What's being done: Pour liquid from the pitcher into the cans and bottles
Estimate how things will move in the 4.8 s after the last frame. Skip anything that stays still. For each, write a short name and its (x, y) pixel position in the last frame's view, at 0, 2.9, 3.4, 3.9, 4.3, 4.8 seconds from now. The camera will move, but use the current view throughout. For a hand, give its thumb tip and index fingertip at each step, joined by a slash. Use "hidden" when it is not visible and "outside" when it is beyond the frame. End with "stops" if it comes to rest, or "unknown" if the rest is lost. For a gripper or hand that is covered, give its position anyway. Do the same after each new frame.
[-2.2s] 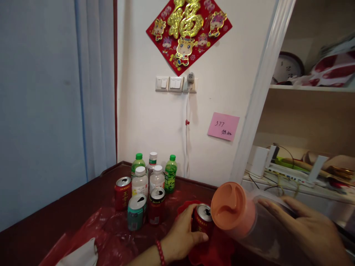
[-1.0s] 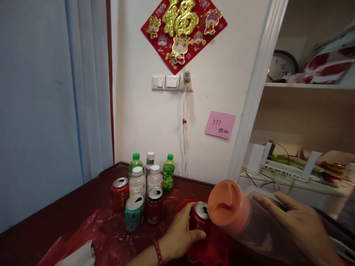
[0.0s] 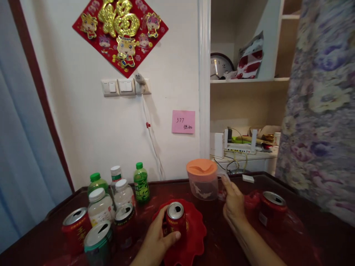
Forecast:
dark red can with black rim: (126, 226) (126, 226) (124, 228) (134, 217) (168, 221) (172, 223)

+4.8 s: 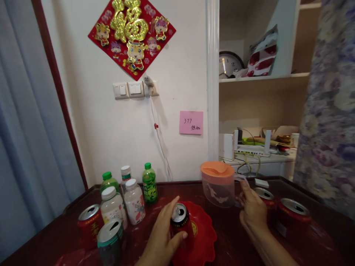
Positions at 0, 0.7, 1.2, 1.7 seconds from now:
clear pitcher with orange lid: (219, 185) (221, 191) (223, 201) (224, 212)
left hand: (185, 232)/(177, 200) (187, 238)/(178, 202) (186, 241)/(181, 207) (189, 244)/(185, 210)
right hand: (242, 181)/(243, 196) (243, 173)/(248, 184) unknown

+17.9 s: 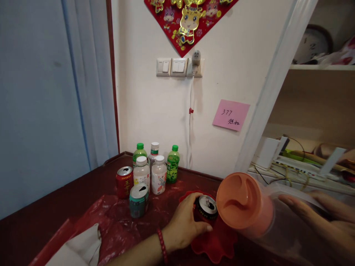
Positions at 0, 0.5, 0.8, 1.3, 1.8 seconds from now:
clear pitcher with orange lid: hidden hidden hidden (264, 219) (253, 206)
left hand: (214, 233)/(207, 199) (212, 234)/(207, 199) (215, 231)/(208, 199) (212, 231)/(208, 198) (213, 225)/(208, 195)

